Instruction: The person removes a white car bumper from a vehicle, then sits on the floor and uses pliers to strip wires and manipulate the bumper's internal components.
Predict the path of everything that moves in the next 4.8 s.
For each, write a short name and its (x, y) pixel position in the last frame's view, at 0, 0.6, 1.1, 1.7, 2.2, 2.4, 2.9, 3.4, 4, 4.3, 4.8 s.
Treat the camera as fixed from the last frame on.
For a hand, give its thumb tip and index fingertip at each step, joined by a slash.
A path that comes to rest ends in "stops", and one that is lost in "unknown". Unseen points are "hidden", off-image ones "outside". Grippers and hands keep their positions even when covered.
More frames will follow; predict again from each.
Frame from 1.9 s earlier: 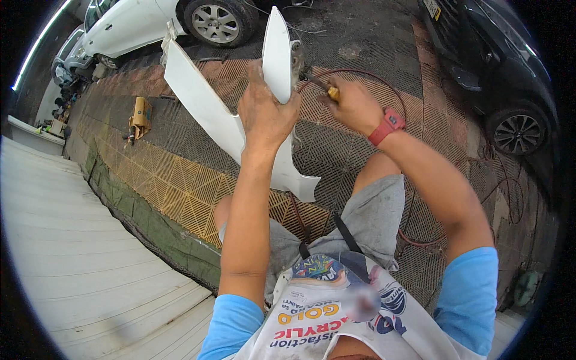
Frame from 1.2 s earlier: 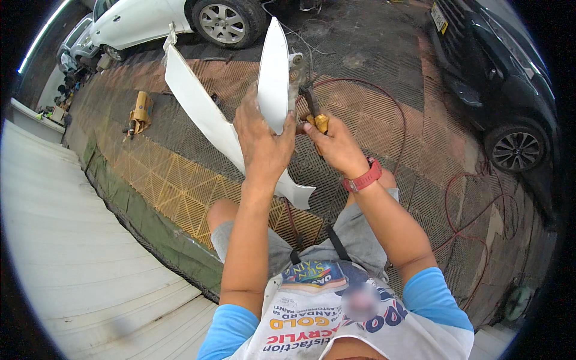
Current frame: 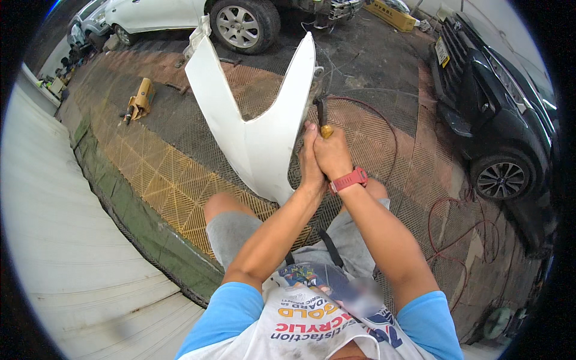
white car body panel: (258, 144) (260, 141) (280, 156) (286, 144) (291, 143) (289, 142) (280, 146) (272, 144) (272, 141) (269, 142) (275, 142)
yellow-handled pliers: (325, 128) (331, 130) (331, 144) (340, 135) (370, 119) (374, 99) (328, 127) (355, 173) stops
tangled dark wire: (320, 94) (326, 95) (320, 107) (307, 105) (314, 102) (307, 102) (303, 106) (294, 106) stops
left hand: (306, 124)/(322, 125) (331, 154)/(298, 137) (319, 91)/(300, 77) (311, 87)/(292, 74) (310, 85)/(292, 77) (305, 86)/(286, 79) (296, 90)/(274, 83) (283, 93)/(259, 83) (282, 94)/(257, 81) (278, 95)/(255, 82) (287, 90)/(264, 79)
right hand: (312, 130)/(314, 141) (314, 134)/(320, 141) (311, 146)/(316, 161) (311, 143)/(313, 152) (323, 119)/(316, 112) (313, 103)/(313, 93) (303, 134)/(309, 127) (314, 149)/(317, 148) (298, 102)/(288, 94) (292, 101)/(288, 91) (300, 103)/(298, 97)

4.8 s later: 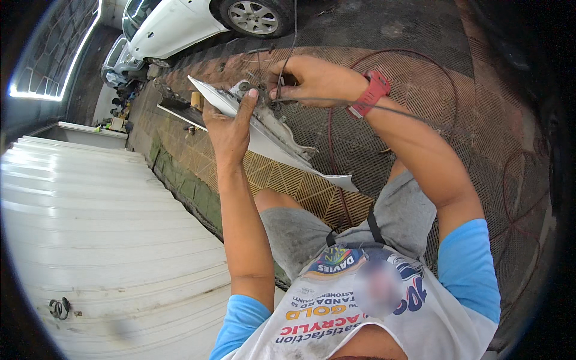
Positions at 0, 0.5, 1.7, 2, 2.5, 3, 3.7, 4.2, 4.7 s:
white car body panel: (264, 142) (267, 142) (271, 148) (262, 148) (260, 148) (257, 150) (249, 152) (248, 149) (261, 141)
tangled dark wire: (275, 99) (278, 96) (254, 109) (248, 117) (247, 121) (232, 117) (242, 126) (243, 121) (253, 102)
left hand: (255, 92)/(234, 89) (259, 87)/(240, 87) (249, 102)/(234, 97) (243, 112)/(231, 106) (240, 113)/(231, 109) (241, 122)/(228, 115) (232, 133)/(226, 113) (228, 132)/(227, 110) (237, 116)/(242, 94)
right hand: (274, 96)/(274, 90) (287, 100)/(286, 89) (265, 114)/(267, 104) (258, 122)/(259, 115) (259, 133)/(260, 120) (270, 116)/(268, 112) (255, 130)/(253, 122) (258, 121)/(257, 114) (270, 115)/(262, 107)

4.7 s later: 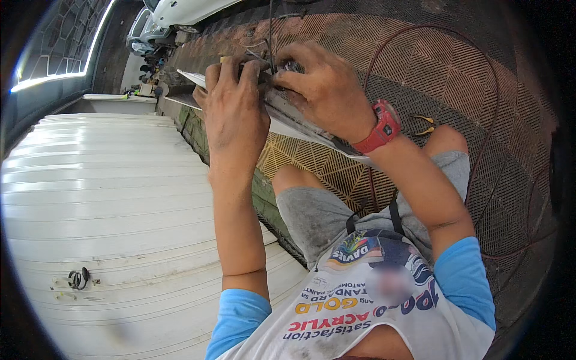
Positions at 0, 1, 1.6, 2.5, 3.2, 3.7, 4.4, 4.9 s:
white car body panel: (279, 119) (284, 121) (279, 122) (282, 114) (290, 115) (290, 112) (285, 110) (266, 119)
tangled dark wire: (270, 76) (282, 75) (272, 81) (281, 66) (296, 71) (294, 63) (282, 66) (275, 87)
left hand: (253, 91)/(257, 67) (264, 84)/(262, 63) (263, 89)/(260, 73) (258, 73)/(265, 48) (273, 64)/(281, 39) (274, 62)/(285, 38) (268, 71)/(263, 30) (248, 100)/(241, 64)
right hand: (290, 90)/(281, 81) (289, 79)/(289, 90) (286, 93)/(287, 89) (286, 66)/(277, 47) (328, 67)/(314, 55) (312, 68)/(304, 56) (325, 78)/(327, 71) (272, 49)/(255, 50)

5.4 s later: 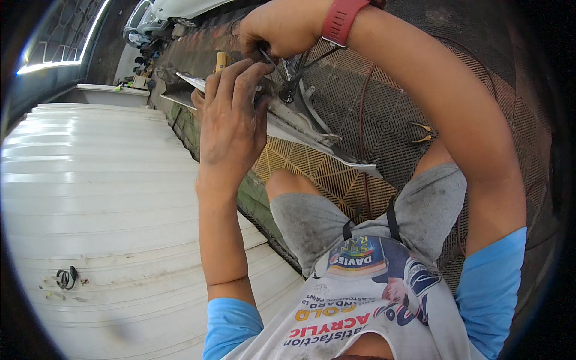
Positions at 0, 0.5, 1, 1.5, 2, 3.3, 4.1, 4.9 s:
white car body panel: (279, 124) (286, 125) (294, 125) (293, 128) (297, 129) (297, 123) (302, 122) (310, 129)
tangled dark wire: (289, 85) (301, 83) (308, 84) (303, 82) (306, 87) (310, 77) (316, 78) (334, 68)
left hand: (260, 100)/(267, 65) (270, 97)/(279, 65) (273, 97)/(289, 82) (277, 89)/(283, 63) (280, 88)/(287, 56) (273, 86)/(293, 65) (278, 78)/(301, 60) (311, 56)/(318, 24)
right hand: (275, 57)/(261, 61) (288, 63)/(274, 67) (299, 71)/(281, 72) (315, 98)/(319, 97) (313, 88)/(319, 101) (311, 90)/(314, 97) (329, 103)/(312, 111) (352, 95)/(338, 91)

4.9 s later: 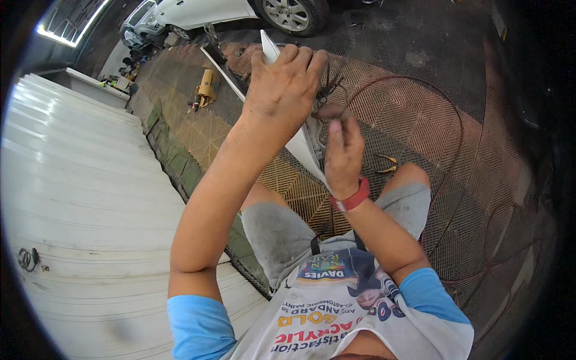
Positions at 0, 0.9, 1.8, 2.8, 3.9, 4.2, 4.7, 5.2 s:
white car body panel: (297, 139) (304, 136) (310, 139) (312, 141) (310, 139) (307, 140) (300, 138) (297, 141)
tangled dark wire: (324, 92) (333, 84) (343, 82) (344, 84) (344, 81) (338, 82) (326, 80) (324, 83)
left hand: (308, 79)/(319, 54) (312, 73)/(323, 55) (325, 76)/(334, 58) (327, 76)/(336, 60) (332, 61)/(288, 24) (322, 62)/(280, 26) (308, 62)/(275, 34) (307, 64)/(273, 36)
right hand: (336, 115)/(324, 111) (351, 111)/(341, 111) (356, 100)/(351, 86) (379, 105)/(375, 80) (371, 97)/(367, 66) (410, 71)/(391, 69) (379, 40)/(366, 33) (414, 104)/(382, 82)

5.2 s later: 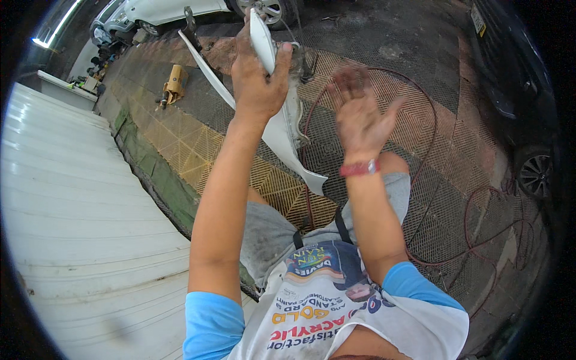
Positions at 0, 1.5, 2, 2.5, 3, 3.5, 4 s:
tangled dark wire: (305, 68) (317, 69) (317, 70) (309, 77) (310, 73) (312, 71) (304, 72)
left hand: (288, 49)/(254, 20) (302, 48)/(276, 17) (298, 52)/(271, 18) (285, 51)/(258, 23) (290, 51)/(263, 26) (291, 52)/(265, 23) (288, 52)/(258, 22)
right hand: (393, 91)/(361, 69) (305, 55)/(299, 52) (289, 56)/(278, 50) (323, 63)/(314, 56) (306, 55)/(297, 52) (306, 67)/(292, 59) (305, 70)/(292, 67)

